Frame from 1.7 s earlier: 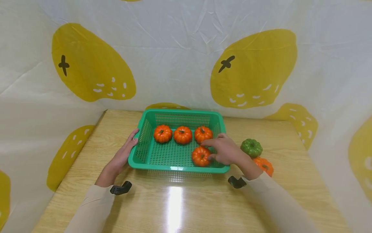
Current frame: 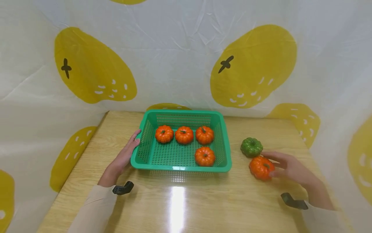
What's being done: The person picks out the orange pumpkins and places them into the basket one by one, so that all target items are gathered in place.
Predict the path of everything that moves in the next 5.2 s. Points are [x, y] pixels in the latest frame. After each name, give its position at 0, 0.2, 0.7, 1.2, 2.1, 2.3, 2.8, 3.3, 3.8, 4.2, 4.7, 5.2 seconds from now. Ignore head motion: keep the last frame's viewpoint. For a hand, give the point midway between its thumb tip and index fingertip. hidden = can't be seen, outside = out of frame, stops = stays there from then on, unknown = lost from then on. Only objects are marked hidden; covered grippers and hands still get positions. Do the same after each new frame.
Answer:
small orange pumpkin: [262, 168] [262, 168] [261, 169] [257, 167] [249, 161] [247, 160] [239, 157] [228, 155] [220, 154] [212, 154] [205, 155] [201, 155]
right hand: [269, 164] [266, 167] [265, 169] [263, 168] [255, 162] [253, 161] [244, 158] [233, 156] [225, 156] [218, 155] [210, 155] [205, 156]

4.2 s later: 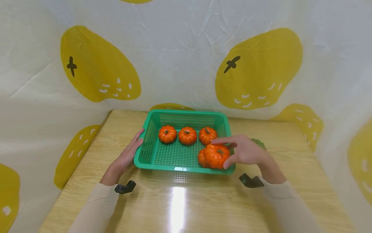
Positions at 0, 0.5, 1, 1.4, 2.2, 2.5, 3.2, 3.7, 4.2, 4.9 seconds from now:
small orange pumpkin: [217, 156] [210, 156] [205, 156] [203, 156] [194, 156] [193, 156] [191, 155] [190, 155] stops
right hand: [222, 157] [214, 157] [208, 157] [205, 157] [198, 158] [197, 158] [195, 156] [194, 156] stops

